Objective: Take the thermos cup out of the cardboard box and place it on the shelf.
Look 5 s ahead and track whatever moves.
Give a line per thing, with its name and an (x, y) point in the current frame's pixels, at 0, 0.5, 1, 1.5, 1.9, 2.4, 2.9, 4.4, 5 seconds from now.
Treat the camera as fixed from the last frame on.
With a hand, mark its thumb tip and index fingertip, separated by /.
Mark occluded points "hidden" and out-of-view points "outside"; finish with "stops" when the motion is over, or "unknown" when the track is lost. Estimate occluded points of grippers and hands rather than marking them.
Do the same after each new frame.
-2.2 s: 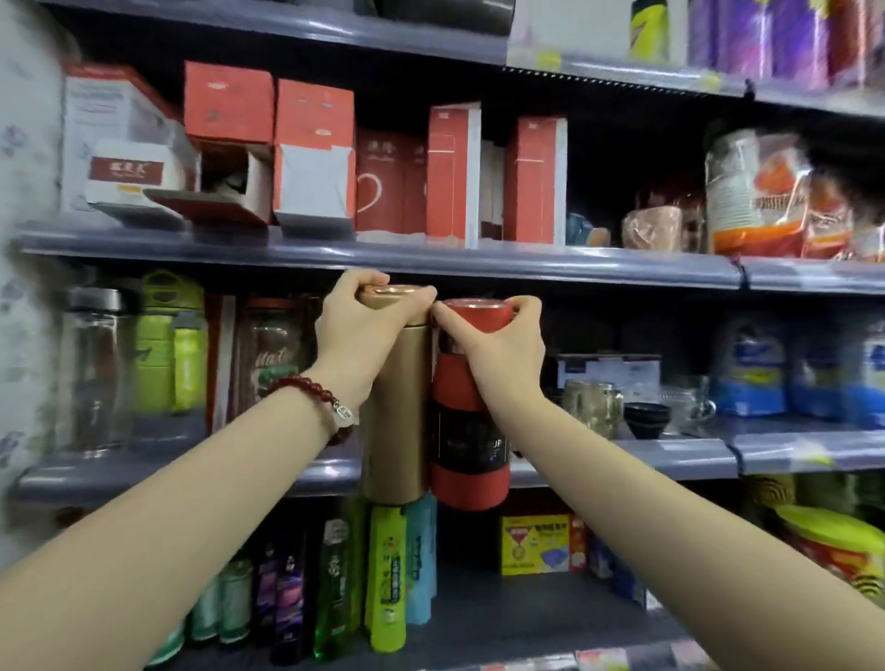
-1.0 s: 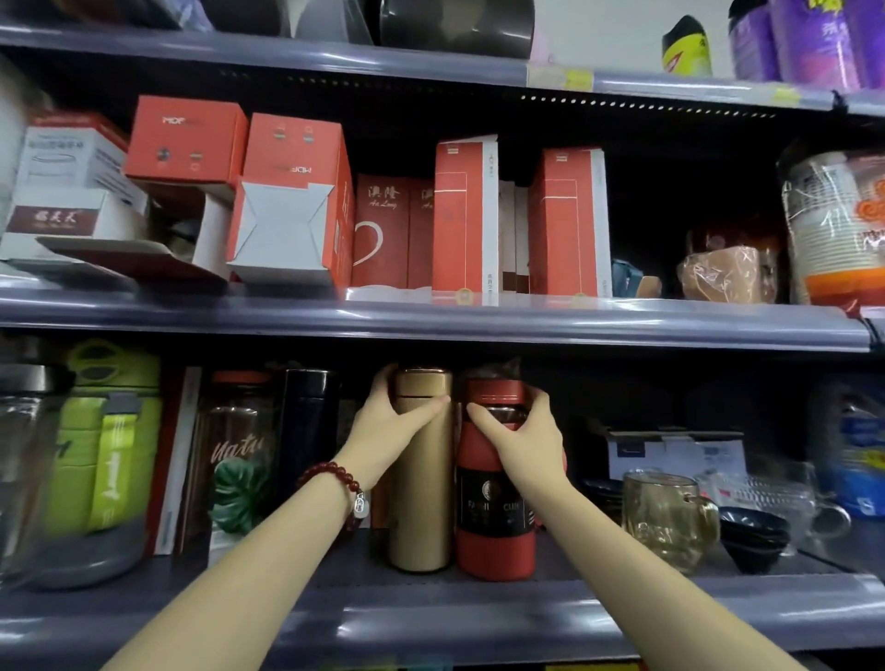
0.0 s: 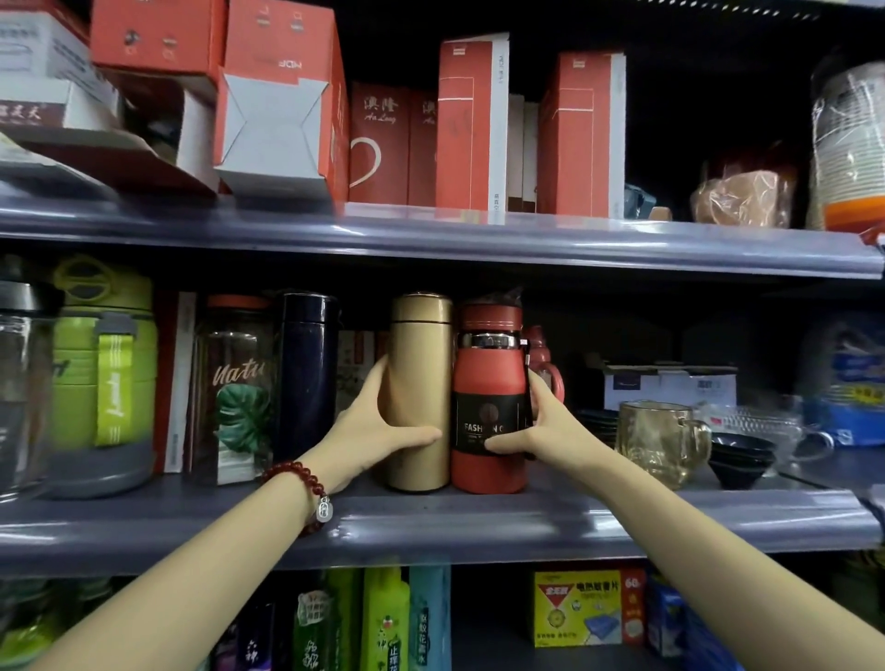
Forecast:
clear leaf-print bottle with orange lid: (235, 389) (235, 389) (235, 389) (235, 389) (235, 389) (235, 389) (230, 387) (252, 393) (262, 394)
dark navy thermos: (306, 378) (306, 378) (306, 378) (306, 378) (306, 378) (306, 378) (305, 389) (346, 389) (334, 392)
left hand: (443, 434)/(391, 351) (425, 409)/(381, 351) (418, 448)/(377, 358) (431, 453)/(387, 396) (452, 455)/(410, 400) (250, 415)/(198, 379) (265, 444)/(210, 382) (249, 473)/(248, 393) (198, 439)/(186, 387)
right hand: (486, 449)/(495, 372) (462, 438)/(493, 387) (448, 447)/(492, 403) (456, 449)/(494, 405) (480, 459)/(509, 411) (310, 427)/(356, 365) (252, 425)/(338, 392) (295, 443)/(349, 423) (292, 446)/(357, 391)

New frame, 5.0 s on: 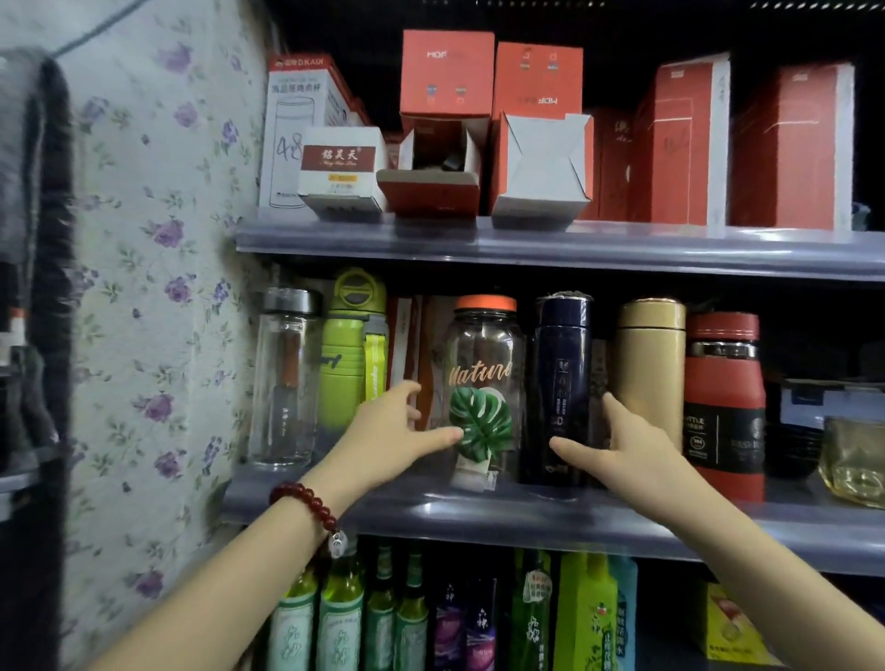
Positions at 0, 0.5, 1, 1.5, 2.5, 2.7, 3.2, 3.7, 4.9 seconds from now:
clear glass bottle with silver lid: (285, 378) (285, 378) (287, 381) (296, 381) (294, 380) (296, 382) (299, 382) (299, 381) (335, 382)
lime green sport bottle: (354, 365) (354, 365) (354, 370) (371, 372) (373, 371) (373, 372) (377, 373) (376, 374) (405, 374)
left hand: (463, 428)/(424, 383) (294, 432)/(238, 406) (310, 439)/(266, 408) (311, 436)/(281, 388) (318, 453)/(293, 389) (319, 454)/(301, 390) (322, 456)/(296, 389) (322, 461)/(302, 390) outside
right hand: (549, 439)/(582, 394) (333, 424)/(404, 379) (318, 414)/(382, 387) (329, 423)/(390, 383) (330, 432)/(390, 392) (334, 434)/(390, 389) (340, 438)/(390, 396) (341, 440)/(394, 408) outside

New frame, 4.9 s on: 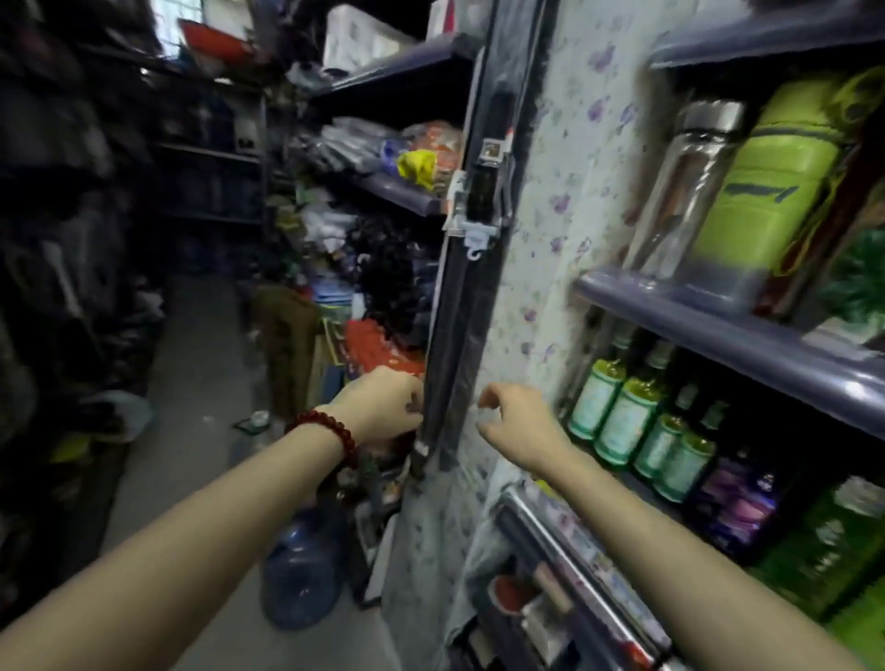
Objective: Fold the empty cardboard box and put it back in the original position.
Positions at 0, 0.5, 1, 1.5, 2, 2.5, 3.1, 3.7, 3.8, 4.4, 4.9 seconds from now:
left hand: (422, 413)/(416, 411) (192, 603)/(191, 598) outside outside outside outside outside outside outside outside outside
right hand: (480, 418)/(479, 405) (281, 584)/(284, 586) outside outside outside outside outside outside outside outside outside

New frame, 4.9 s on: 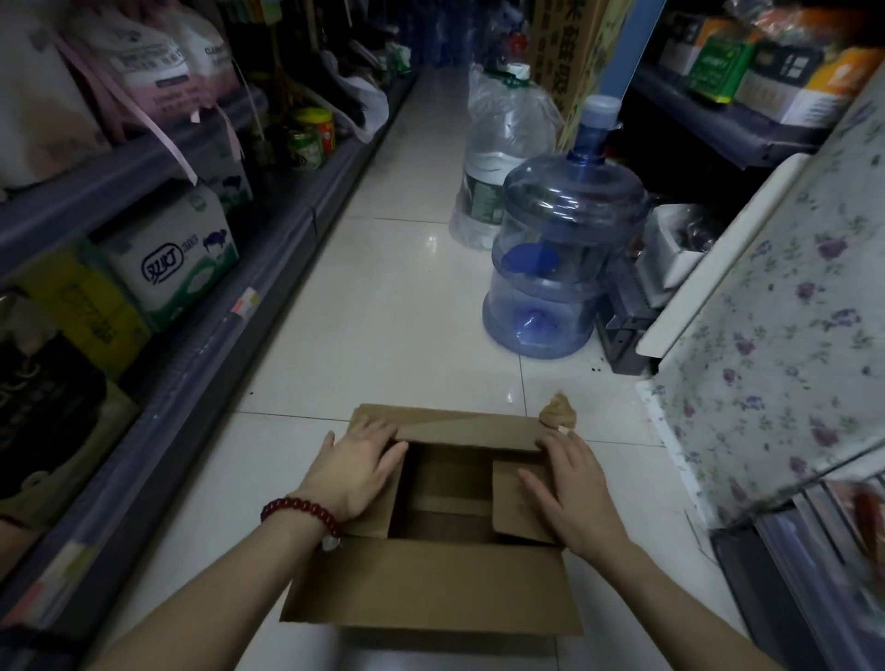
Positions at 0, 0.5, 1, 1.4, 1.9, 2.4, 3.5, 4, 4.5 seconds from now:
brown cardboard box: (442, 512) (437, 524) (437, 530) (437, 517) (436, 501) (446, 476) hidden outside outside
left hand: (403, 440)/(399, 415) (404, 463)/(392, 442) (397, 475)/(386, 449) (406, 462)/(386, 457) (393, 489)/(385, 453) (379, 464)/(374, 424) unknown
right hand: (522, 469)/(536, 433) (524, 556)/(525, 510) (504, 624)/(520, 526) (506, 553)/(518, 473) (489, 463)/(513, 431) (519, 448)/(532, 421) unknown

